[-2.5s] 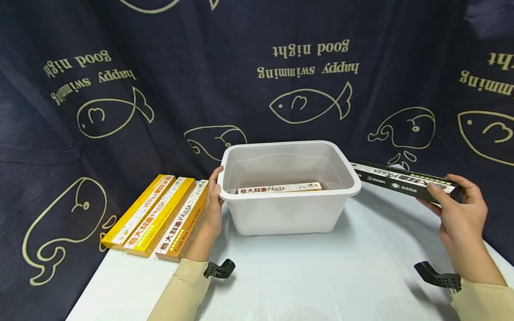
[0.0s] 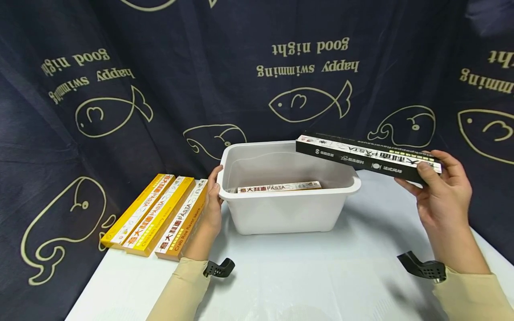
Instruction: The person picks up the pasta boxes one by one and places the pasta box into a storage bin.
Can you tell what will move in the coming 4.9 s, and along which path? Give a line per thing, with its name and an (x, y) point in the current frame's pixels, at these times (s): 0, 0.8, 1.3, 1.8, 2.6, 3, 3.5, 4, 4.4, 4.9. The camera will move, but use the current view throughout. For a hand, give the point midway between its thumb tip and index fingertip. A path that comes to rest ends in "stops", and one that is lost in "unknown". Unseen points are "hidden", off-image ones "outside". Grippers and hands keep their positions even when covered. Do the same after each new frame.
black pasta box: (365, 157) (336, 165) (319, 170) (308, 174) (304, 181) (301, 182) hidden hidden hidden hidden
right hand: (427, 159) (390, 156) (370, 154) (353, 156) (335, 163) (331, 165) (324, 171) (340, 169) (343, 171) (349, 173)

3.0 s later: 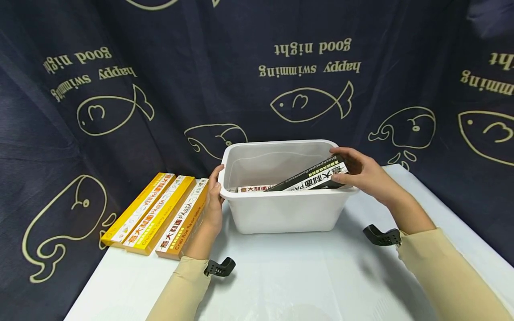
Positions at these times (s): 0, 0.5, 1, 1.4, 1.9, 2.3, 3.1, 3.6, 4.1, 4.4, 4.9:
brown-orange pasta box: (185, 217) (185, 217) (185, 217) (185, 217) (185, 217) (185, 217) (185, 217) (185, 217) (185, 217) (195, 216) (193, 215)
left hand: (220, 175) (220, 175) (220, 176) (220, 175) (222, 175) (225, 175) (211, 183) (199, 203) (186, 218) (183, 224) (179, 234)
right hand: (332, 165) (326, 171) (341, 170) (344, 171) (350, 173) (354, 173) stops

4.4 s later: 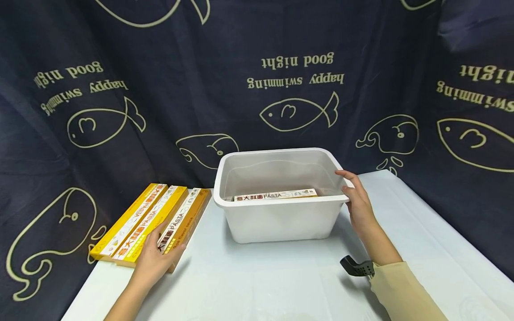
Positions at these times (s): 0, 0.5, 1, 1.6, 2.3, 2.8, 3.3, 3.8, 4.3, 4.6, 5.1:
brown-orange pasta box: (181, 224) (180, 224) (181, 224) (179, 223) (175, 219) (172, 216) (170, 217) (170, 217) (168, 214) (167, 208) (168, 199)
left hand: (175, 234) (170, 244) (170, 251) (167, 249) (160, 238) (149, 234) (143, 234) (141, 233) (135, 232) (130, 228) (126, 219)

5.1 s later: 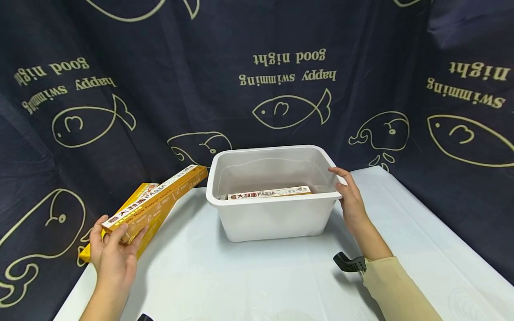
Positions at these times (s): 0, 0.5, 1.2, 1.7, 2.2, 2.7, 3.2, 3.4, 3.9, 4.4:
brown-orange pasta box: (157, 200) (159, 189) (175, 175) (195, 165) (213, 162) (226, 164) (239, 166) (244, 166) (251, 168) (254, 173)
left hand: (116, 220) (113, 210) (125, 192) (145, 179) (162, 169) (177, 163) (194, 159) (201, 157) (214, 153) (223, 155)

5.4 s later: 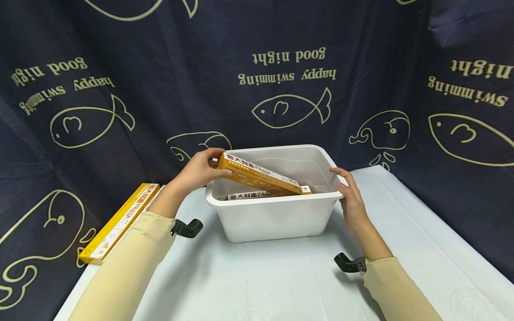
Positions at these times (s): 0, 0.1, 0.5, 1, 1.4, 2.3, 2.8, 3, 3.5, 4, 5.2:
brown-orange pasta box: (261, 176) (262, 176) (266, 176) (269, 178) (270, 179) (271, 190) stops
left hand: (228, 163) (229, 163) (230, 164) (232, 167) (231, 168) (227, 163) (222, 164) (219, 165) (214, 173) (204, 184) (156, 211)

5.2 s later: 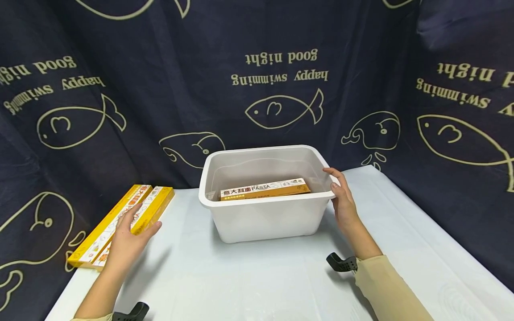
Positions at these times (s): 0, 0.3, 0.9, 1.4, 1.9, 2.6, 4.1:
yellow pasta box: (145, 217) (145, 217) (145, 217) (145, 217) (139, 227) (140, 226) (134, 222)
left hand: (148, 213) (139, 218) (125, 231) (118, 239) (116, 244) (118, 254) (104, 240)

